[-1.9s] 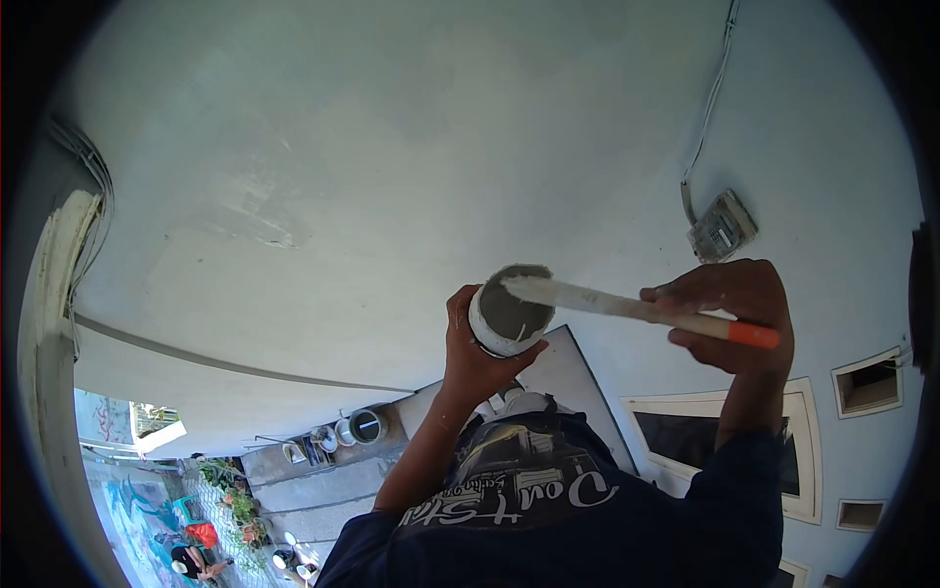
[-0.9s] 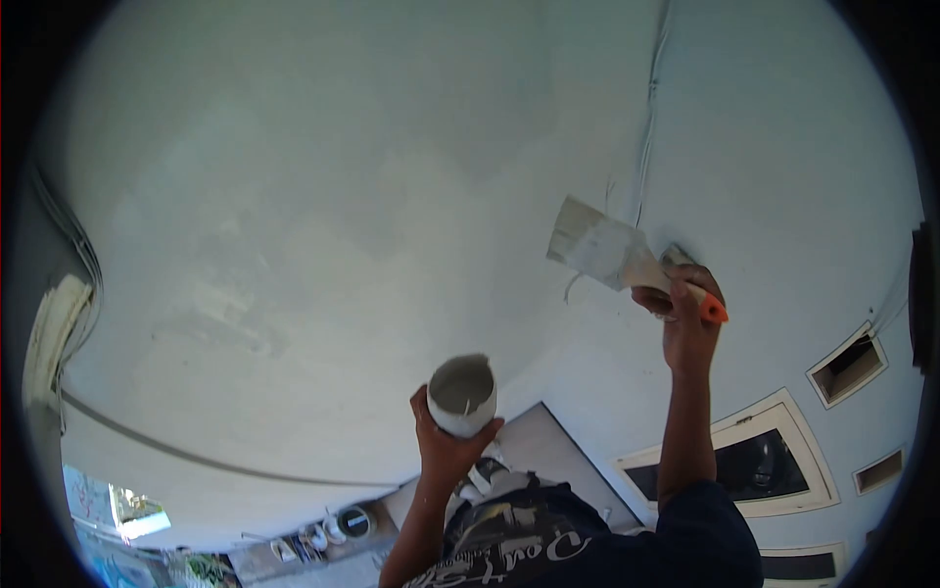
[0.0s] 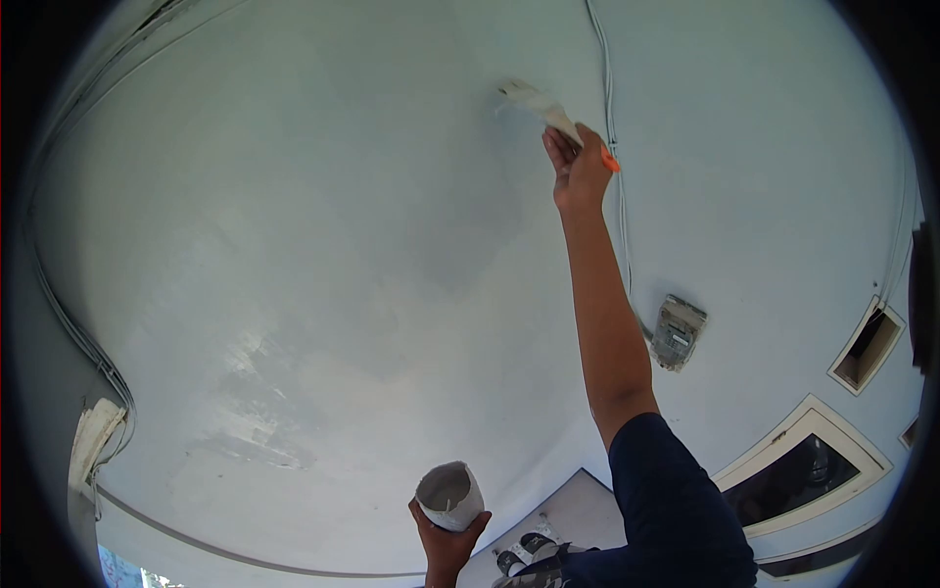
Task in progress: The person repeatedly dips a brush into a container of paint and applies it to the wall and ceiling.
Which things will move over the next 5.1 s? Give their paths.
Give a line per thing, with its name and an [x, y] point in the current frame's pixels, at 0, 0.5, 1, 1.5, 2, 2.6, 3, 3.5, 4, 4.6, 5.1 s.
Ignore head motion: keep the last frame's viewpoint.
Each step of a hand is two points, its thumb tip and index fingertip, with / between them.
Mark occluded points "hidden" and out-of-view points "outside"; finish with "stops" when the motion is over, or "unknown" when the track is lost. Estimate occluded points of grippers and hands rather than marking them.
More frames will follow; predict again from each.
white plastic paint container: [449, 495] [442, 484] [443, 485] [445, 489] [451, 492] [453, 498] [443, 495] [447, 499] [425, 486] [416, 499] [421, 481]
paintbrush with orange-tipped handle: [560, 122] outside outside outside outside [541, 148] [488, 498] [451, 522] [517, 387] [514, 56] [510, 38]
left hand: [487, 514]/[432, 486] [482, 500]/[423, 479] [483, 502]/[424, 479] [484, 507]/[426, 485] [489, 510]/[431, 486] [490, 519]/[432, 485] [479, 523]/[417, 475] [482, 522]/[420, 479] [465, 510]/[404, 476] [459, 519]/[399, 487] [458, 505]/[403, 470]
right hand: [582, 125]/[574, 125] outside outside outside outside [550, 134]/[550, 144] [527, 500]/[513, 483] [483, 543]/[459, 538] [552, 407]/[543, 396] [538, 55]/[535, 58] [529, 28]/[528, 36]

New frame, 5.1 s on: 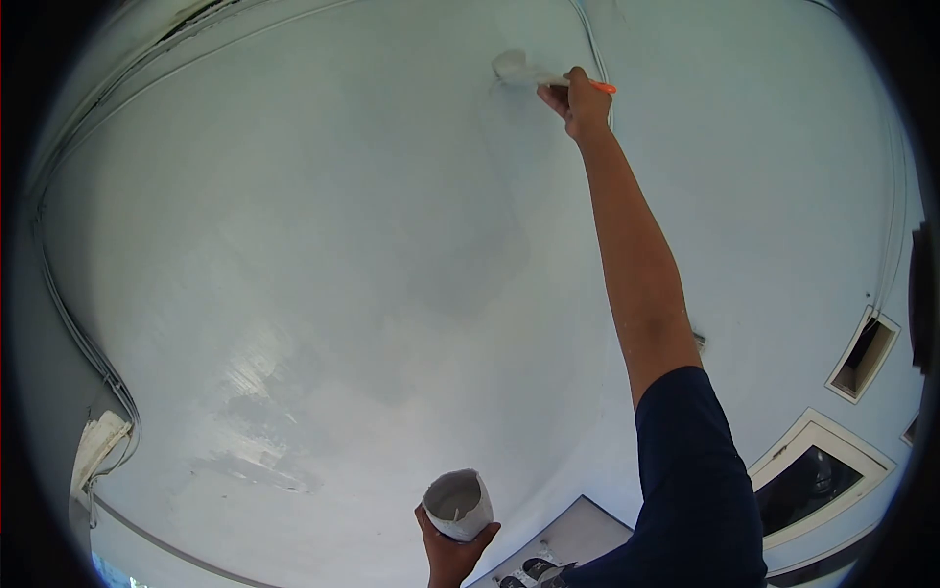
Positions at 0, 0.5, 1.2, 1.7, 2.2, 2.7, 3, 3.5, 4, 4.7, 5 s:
white plastic paint container: [458, 504] [464, 504] [473, 513] [465, 517] [462, 513] [468, 517] [472, 511] [491, 529] [491, 533] [468, 519] [464, 510]
paintbrush with orange-tipped handle: [552, 78] [534, 75] [539, 146] [547, 120] [551, 86] [581, 451] [591, 432] [547, 551] [529, 570] [512, 541] [546, 481]
left hand: [496, 526]/[439, 495] [503, 524]/[446, 493] [510, 533]/[455, 502] [503, 536]/[448, 506] [502, 532]/[447, 502] [510, 536]/[452, 507] [511, 535]/[447, 497] [530, 549]/[459, 511] [528, 550]/[460, 517] [510, 535]/[440, 503] [507, 530]/[439, 501]
right hand: [572, 70]/[568, 77] [554, 66]/[548, 76] [546, 108]/[551, 124] [560, 95]/[565, 110] [570, 73]/[566, 87] [596, 434]/[593, 435] [629, 440]/[625, 422] [576, 567]/[557, 551] [556, 580]/[543, 577] [556, 554]/[539, 558] [585, 504]/[580, 500]

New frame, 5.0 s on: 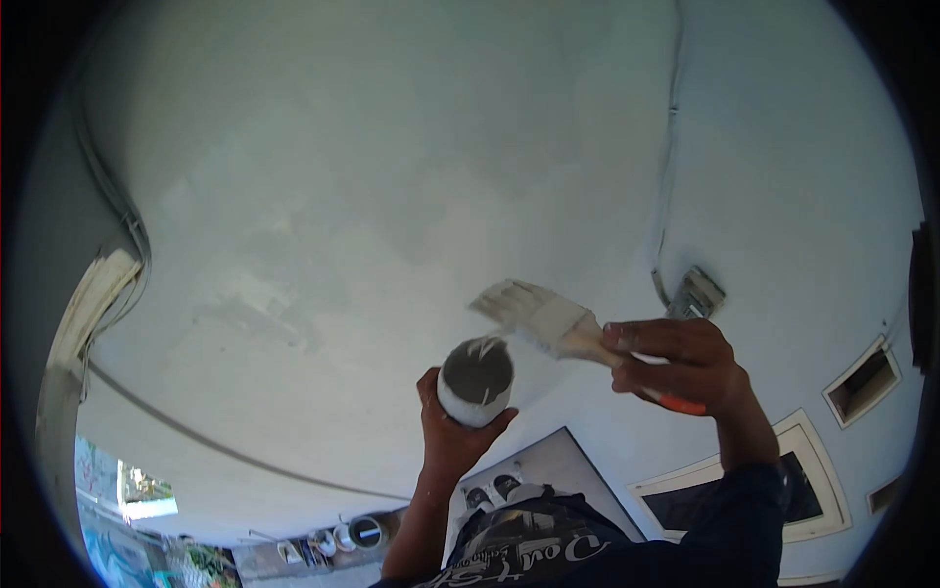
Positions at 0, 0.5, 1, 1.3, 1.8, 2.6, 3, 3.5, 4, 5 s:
white plastic paint container: [476, 381] [464, 395] [454, 384] [470, 377] [472, 378] [466, 392] [469, 394] [469, 402] [459, 412] [458, 418]
paintbrush with orange-tipped handle: [585, 341] [660, 156] [631, 120] [651, 78] [644, 93] [639, 68] [659, 81] [651, 128] [642, 117] [627, 132]
left hand: [514, 413]/[452, 367] [507, 422]/[448, 384] [492, 412]/[435, 371] [508, 406]/[454, 367] [508, 410]/[455, 363] [502, 422]/[448, 375] [508, 423]/[453, 381] [509, 432]/[452, 388] [504, 442]/[444, 400] [502, 445]/[441, 405]
right hand: [617, 379]/[617, 367] [679, 166]/[672, 164] [650, 121]/[646, 123] [669, 92]/[664, 93] [661, 96]/[658, 100] [658, 70]/[654, 75] [671, 79]/[668, 86] [657, 122]/[655, 129] [651, 106]/[650, 115] [633, 127]/[640, 132]

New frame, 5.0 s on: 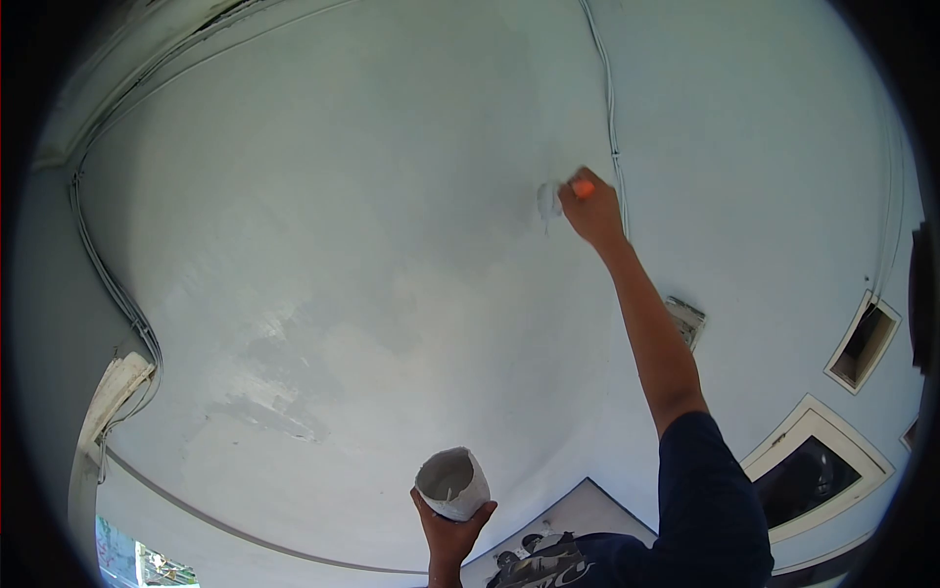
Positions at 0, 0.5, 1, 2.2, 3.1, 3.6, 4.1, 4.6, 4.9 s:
white plastic paint container: [452, 484] [467, 501] [457, 486] [444, 474] [444, 466] [431, 458] [433, 471] [475, 481] [504, 493]
paintbrush with orange-tipped handle: [561, 197] [572, 480] [549, 396] [480, 471] [572, 70] [563, 20] [563, 78] [520, 471] [484, 474]
left hand: [495, 502]/[436, 475] [506, 519]/[454, 490] [495, 506]/[436, 473] [485, 490]/[421, 458] [485, 483]/[427, 458] [470, 473]/[414, 449] [471, 486]/[417, 461] [512, 501]/[464, 469] [539, 508]/[478, 480]
right hand: [566, 190]/[574, 193] [586, 472]/[577, 473] [569, 404]/[574, 394] [513, 484]/[506, 480] [585, 66]/[576, 66] [561, 10]/[558, 19] [561, 59]/[566, 71] [536, 458]/[520, 464] [519, 464]/[496, 470]

